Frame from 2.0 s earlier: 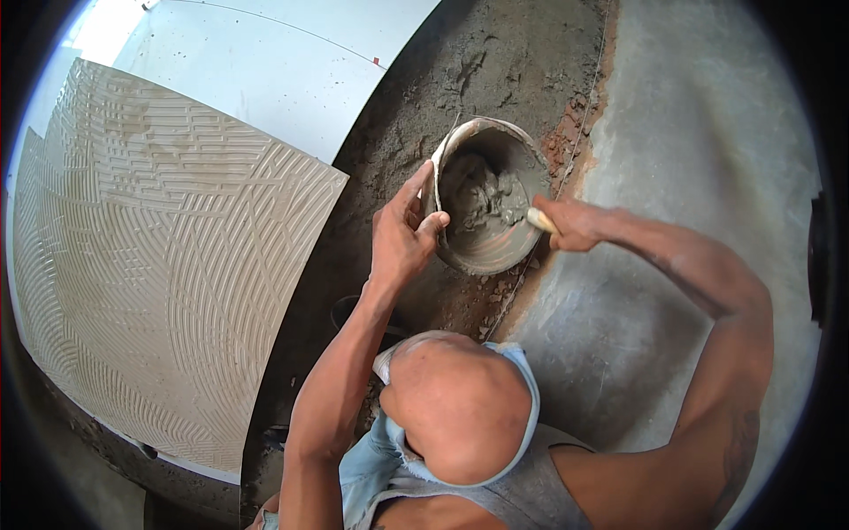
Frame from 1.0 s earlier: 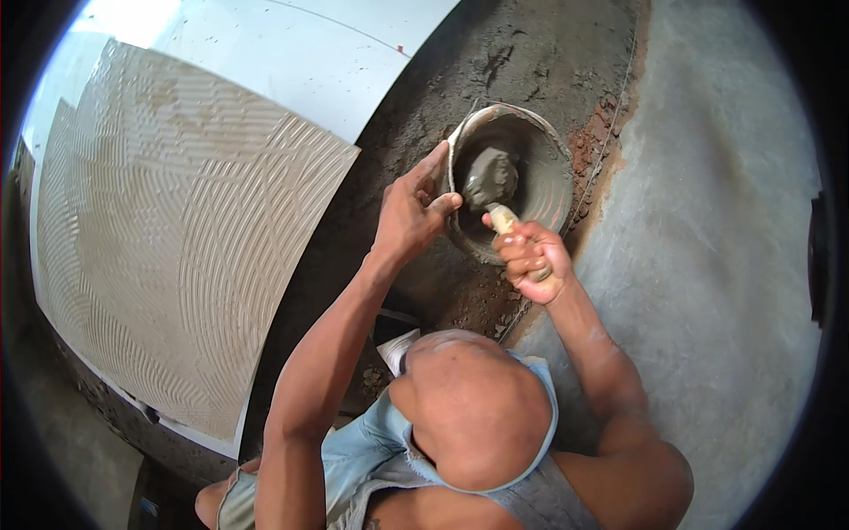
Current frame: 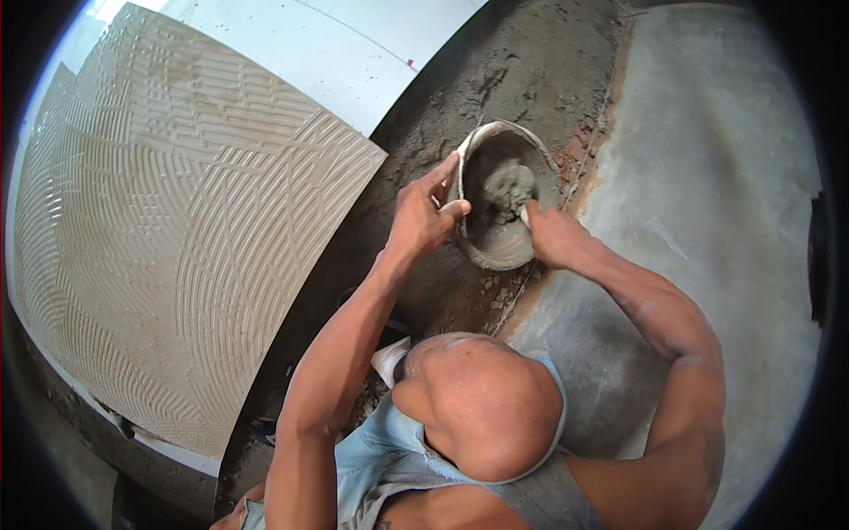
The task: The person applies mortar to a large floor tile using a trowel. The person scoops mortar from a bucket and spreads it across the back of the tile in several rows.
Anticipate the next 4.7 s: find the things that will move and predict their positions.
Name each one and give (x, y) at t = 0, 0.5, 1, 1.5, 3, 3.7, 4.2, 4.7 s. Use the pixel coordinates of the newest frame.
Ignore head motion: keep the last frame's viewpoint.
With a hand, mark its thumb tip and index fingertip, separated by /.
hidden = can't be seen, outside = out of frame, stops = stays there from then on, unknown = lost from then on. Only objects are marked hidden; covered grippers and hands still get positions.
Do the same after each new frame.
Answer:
wooden-handled trowel: (519, 207) (540, 166) (531, 207) (511, 239) (520, 210) (513, 213) (517, 204) (499, 234)
right hand: (531, 232)/(528, 225) (580, 211)/(557, 172) (570, 217)/(562, 211) (539, 264)/(520, 248) (532, 225)/(531, 221) (533, 253)/(529, 217) (532, 246)/(530, 211) (507, 253)/(506, 240)

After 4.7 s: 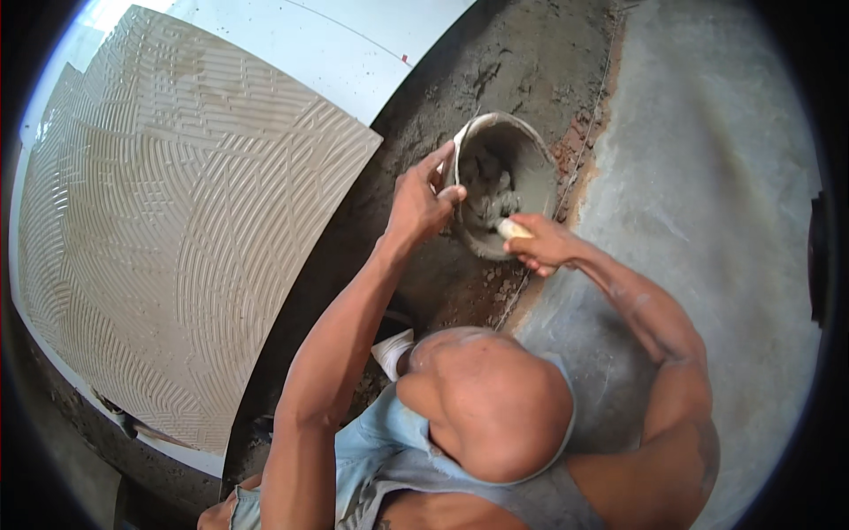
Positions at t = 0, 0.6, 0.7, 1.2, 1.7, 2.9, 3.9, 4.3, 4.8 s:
wooden-handled trowel: (500, 223) (546, 225) (550, 231) (519, 204) (530, 213) (503, 200) (506, 228) (514, 193) (507, 222)
right hand: (510, 241)/(508, 229) (586, 233)/(552, 235) (595, 235)/(559, 242) (542, 220)/(540, 201) (561, 234)/(558, 211) (520, 205)/(497, 208) (521, 262)/(526, 232) (531, 212)/(531, 190) (518, 247)/(522, 226)

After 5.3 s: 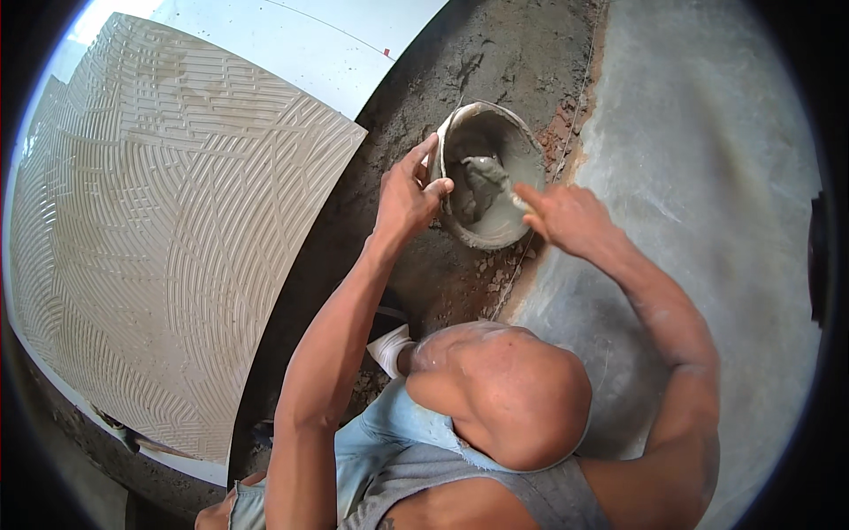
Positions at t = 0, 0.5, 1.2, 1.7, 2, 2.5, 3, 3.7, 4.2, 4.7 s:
wooden-handled trowel: (505, 187) (503, 160) (498, 215) (487, 190) (526, 211) (506, 189) (511, 178) (501, 203) (487, 198) (482, 209)
right hand: (528, 217)/(518, 188) (538, 179)/(534, 176) (510, 234)/(506, 223) (517, 195)/(489, 198) (565, 214)/(529, 219) (526, 220)/(522, 192) (519, 200)/(522, 183) (508, 216)/(504, 196) (496, 200)/(493, 188) (494, 210)/(496, 198)

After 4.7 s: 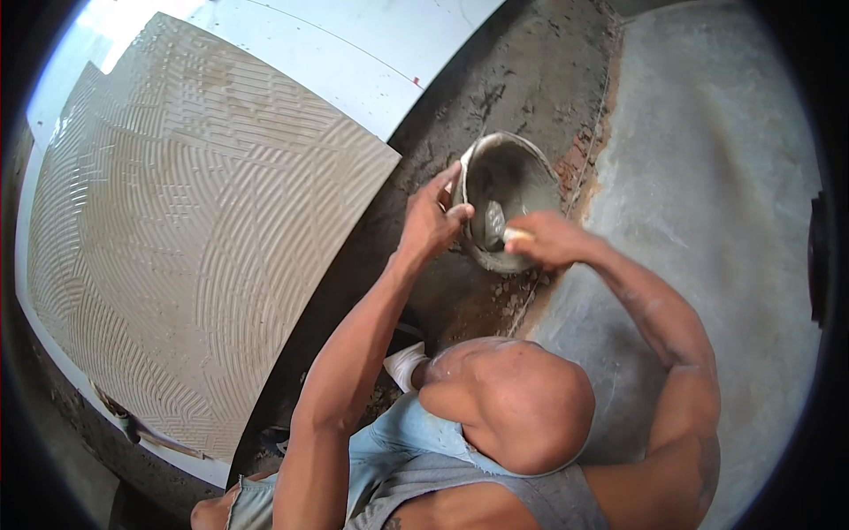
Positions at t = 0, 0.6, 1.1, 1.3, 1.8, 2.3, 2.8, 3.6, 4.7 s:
wooden-handled trowel: (503, 233) (510, 208) (502, 225) (527, 221) (531, 199) (523, 215) (539, 219) (543, 231) (546, 184)
right hand: (514, 234)/(516, 223) (522, 219)/(525, 211) (524, 222)/(523, 206) (525, 221)/(525, 207) (533, 220)/(535, 213) (535, 231)/(532, 210) (550, 225)/(556, 226) (579, 240)/(550, 235) (557, 220)/(556, 194)

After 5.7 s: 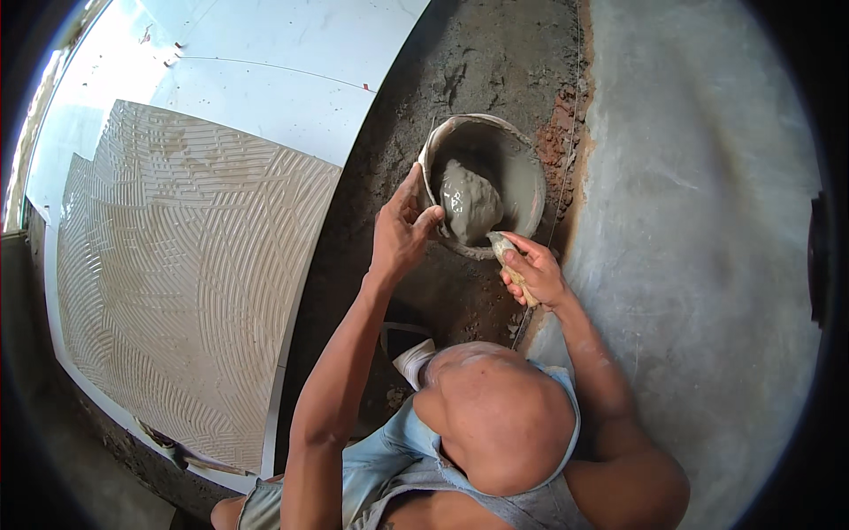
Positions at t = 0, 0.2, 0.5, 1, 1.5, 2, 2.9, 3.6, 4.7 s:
wooden-handled trowel: (490, 232) (502, 220) (530, 205) (352, 226) (72, 314) (149, 271) (490, 197) (491, 247) (526, 198)
white mortar bucket with wire handle: (483, 185) (478, 184) (474, 181) (474, 181) (474, 181) (474, 181) (489, 197) (487, 203) (454, 195)
left hand: (444, 208)/(418, 165) (431, 214)/(405, 179) (422, 259)/(413, 242) (426, 282)/(423, 279) (316, 292)/(337, 268) (399, 285)/(399, 274) (463, 196)/(453, 168) (470, 221)/(454, 185) (432, 313)/(428, 318)
right hand: (505, 247)/(498, 231) (520, 238)/(511, 220) (546, 227)/(539, 208) (401, 271)/(383, 215) (131, 331)/(86, 316) (203, 325)/(190, 249) (532, 217)/(520, 199) (492, 255)/(499, 261) (554, 222)/(540, 214)

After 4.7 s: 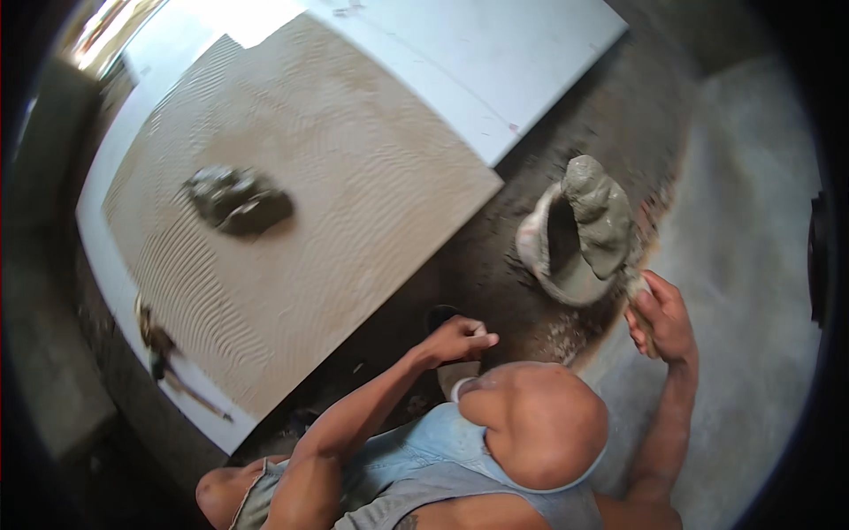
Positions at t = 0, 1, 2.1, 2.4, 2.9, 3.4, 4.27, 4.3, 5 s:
wooden-handled trowel: (620, 264) (268, 170) (604, 245) (578, 292) (557, 305) (594, 288) (265, 139) (252, 138) (262, 179)
white mortar bucket with wire handle: (570, 242) (570, 242) (597, 247) (601, 249) (615, 257) (614, 238) (507, 318) stops
left hand: (492, 338)/(486, 342) (476, 286)/(473, 294) (544, 265)/(549, 221) (540, 279)/(551, 235) (541, 291)/(546, 245) (533, 237)/(517, 207) (424, 420)/(445, 402) (423, 421)/(442, 402) (257, 400)/(247, 389)
right hand: (636, 286)/(623, 280) (309, 204)/(299, 151) (619, 263)/(622, 260) (589, 300)/(595, 297) (558, 310)/(553, 318) (603, 303)/(596, 298) (310, 180)/(323, 157) (299, 181)/(306, 150) (301, 194)/(301, 160)

